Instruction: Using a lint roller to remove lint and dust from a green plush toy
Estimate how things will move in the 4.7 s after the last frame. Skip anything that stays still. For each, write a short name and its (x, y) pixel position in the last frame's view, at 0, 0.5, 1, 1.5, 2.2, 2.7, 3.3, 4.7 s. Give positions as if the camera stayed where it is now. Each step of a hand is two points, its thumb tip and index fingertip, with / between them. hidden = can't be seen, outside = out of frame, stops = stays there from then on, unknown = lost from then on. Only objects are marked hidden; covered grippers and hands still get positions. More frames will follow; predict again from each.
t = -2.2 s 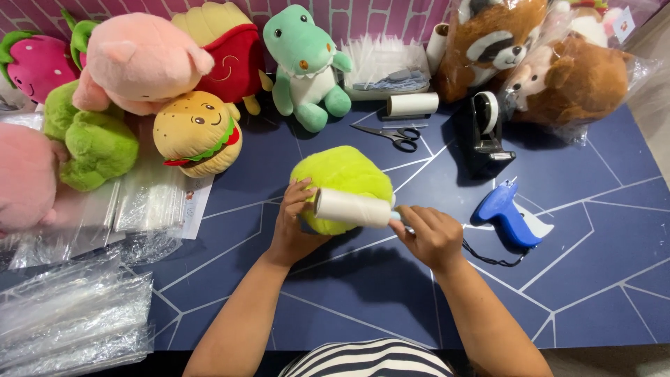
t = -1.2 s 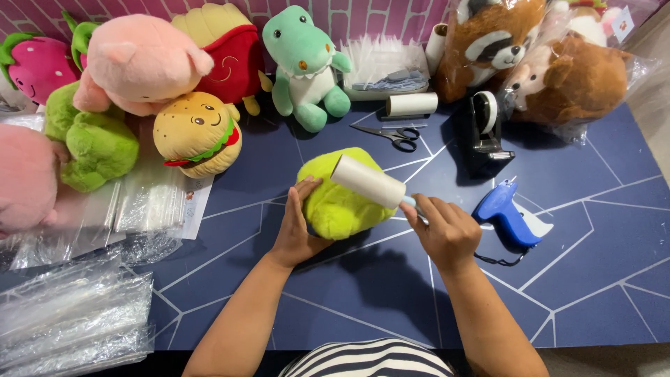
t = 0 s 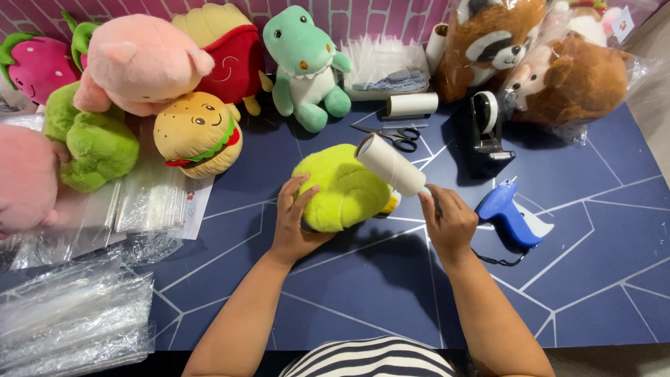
round lime-green plush toy with yellow shoes: (342, 188) (337, 187) (330, 182) (323, 175) (332, 176) (328, 173) (334, 193) (348, 191)
white lint roller with light blue handle: (395, 168) (396, 161) (383, 176) (372, 204) (372, 205) (362, 211) (407, 153) (394, 151)
left hand: (339, 226)/(318, 186) (334, 223)/(305, 182) (329, 217)/(292, 175) (325, 208)/(281, 166) (324, 210)/(288, 165) (313, 201)/(278, 164) (283, 189)/(285, 168) (347, 223)/(318, 179)
right hand: (420, 192)/(425, 187) (419, 186)/(420, 186) (407, 194)/(408, 190) (401, 206)/(408, 200) (399, 211)/(405, 196) (393, 209)/(396, 198) (405, 196)/(395, 189) (399, 195)/(390, 178)

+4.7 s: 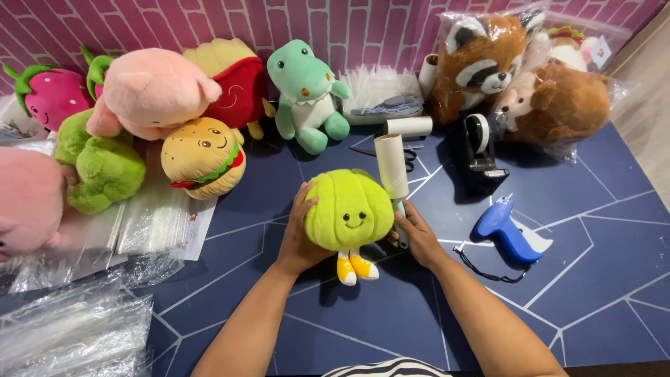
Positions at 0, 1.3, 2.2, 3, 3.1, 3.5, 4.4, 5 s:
white lint roller with light blue handle: (393, 172) (376, 221) (386, 202) (394, 190) (379, 211) (392, 186) (395, 187) (389, 187)
left hand: (349, 242)/(320, 199) (341, 240)/(305, 196) (341, 241)/(306, 199) (340, 242)/(305, 201) (340, 240)/(304, 200) (339, 244)/(303, 204) stops
right hand: (399, 215)/(389, 198) (406, 222)/(409, 220) (412, 218)/(419, 210) (419, 211)/(419, 208) (408, 223)/(410, 215) (419, 205)/(418, 208) (422, 205)/(422, 207) (415, 206)/(417, 207)

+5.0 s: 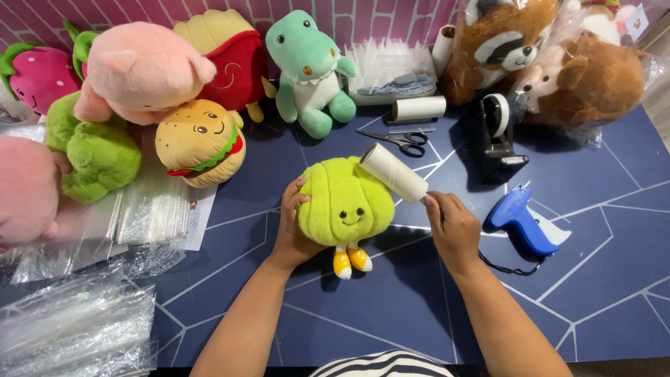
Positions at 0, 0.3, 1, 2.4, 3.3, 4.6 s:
round lime-green plush toy with yellow shoes: (345, 202) (343, 201) (331, 194) (338, 196) (342, 201) (346, 204)
white lint roller with light blue handle: (398, 176) (393, 194) (390, 202) (397, 174) stops
right hand: (426, 197)/(427, 197) (423, 208)/(422, 202) (418, 218)/(414, 209) (424, 199)/(419, 202) (424, 206)/(418, 209) (420, 203)/(418, 201)

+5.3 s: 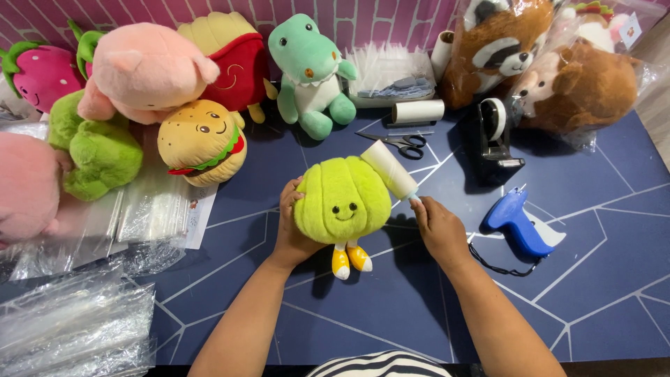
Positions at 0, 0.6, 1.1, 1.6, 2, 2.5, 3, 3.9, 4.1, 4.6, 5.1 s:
white lint roller with light blue handle: (393, 174) (390, 189) (393, 175) (403, 169) (393, 182) (392, 176) (387, 199) (404, 168) (394, 194) (393, 174) (398, 167)
right hand: (413, 201)/(415, 207) (415, 211)/(412, 204) (411, 201)/(413, 200) (422, 199)/(423, 198) (416, 207)/(414, 202) (410, 202)/(413, 203) (414, 218)/(411, 207) (423, 198)/(425, 196) (419, 214)/(417, 204) (412, 200)/(416, 197) (416, 198)/(418, 195)

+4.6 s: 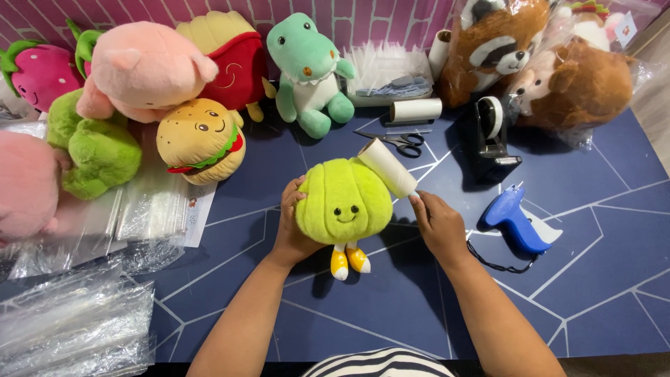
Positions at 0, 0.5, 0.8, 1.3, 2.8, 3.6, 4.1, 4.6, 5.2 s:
round lime-green plush toy with yellow shoes: (343, 202) (335, 195) (333, 193) (326, 188) (332, 191) (328, 185) (326, 188) (329, 185) (337, 192)
white lint roller with light blue handle: (392, 172) (397, 165) (392, 166) (382, 186) (383, 172) (349, 230) (383, 175) (343, 242) (387, 172)
left hand: (345, 233)/(306, 198) (340, 230)/(298, 192) (339, 226)/(294, 189) (333, 221)/(283, 186) (305, 197)/(285, 182) (300, 191)/(280, 176) (293, 189)/(280, 178) (295, 191)/(279, 179) (309, 202)/(292, 181)
right hand: (411, 198)/(414, 195) (414, 196)/(417, 193) (410, 199)/(411, 192) (409, 213)/(403, 204) (405, 203)/(406, 194) (380, 233)/(382, 221) (403, 202)/(402, 200) (376, 242)/(378, 231) (408, 200)/(408, 197)

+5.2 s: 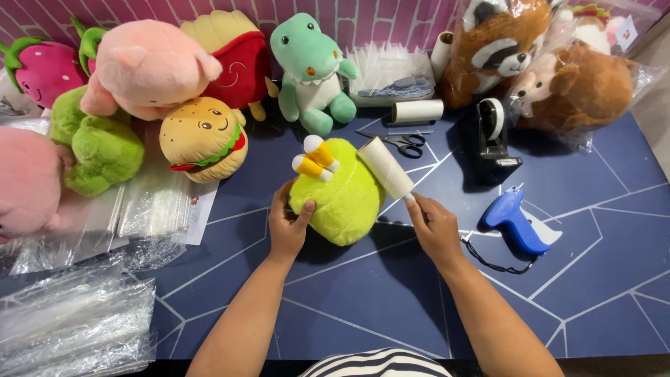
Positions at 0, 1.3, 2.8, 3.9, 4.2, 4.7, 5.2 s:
white lint roller with light blue handle: (388, 172) (382, 180) (341, 245) (351, 229) (370, 196) (381, 180) (358, 217)
left hand: (310, 201)/(293, 181) (308, 199)/(291, 182) (303, 196)/(288, 180) (301, 193)/(289, 179) (301, 193)/(287, 179) (297, 191)/(286, 180) (304, 196)/(289, 181)
right hand: (409, 200)/(408, 197) (403, 208)/(402, 205) (372, 243)/(374, 233) (380, 232)/(378, 223) (398, 217)/(392, 213) (401, 206)/(396, 205) (390, 227)/(388, 219)

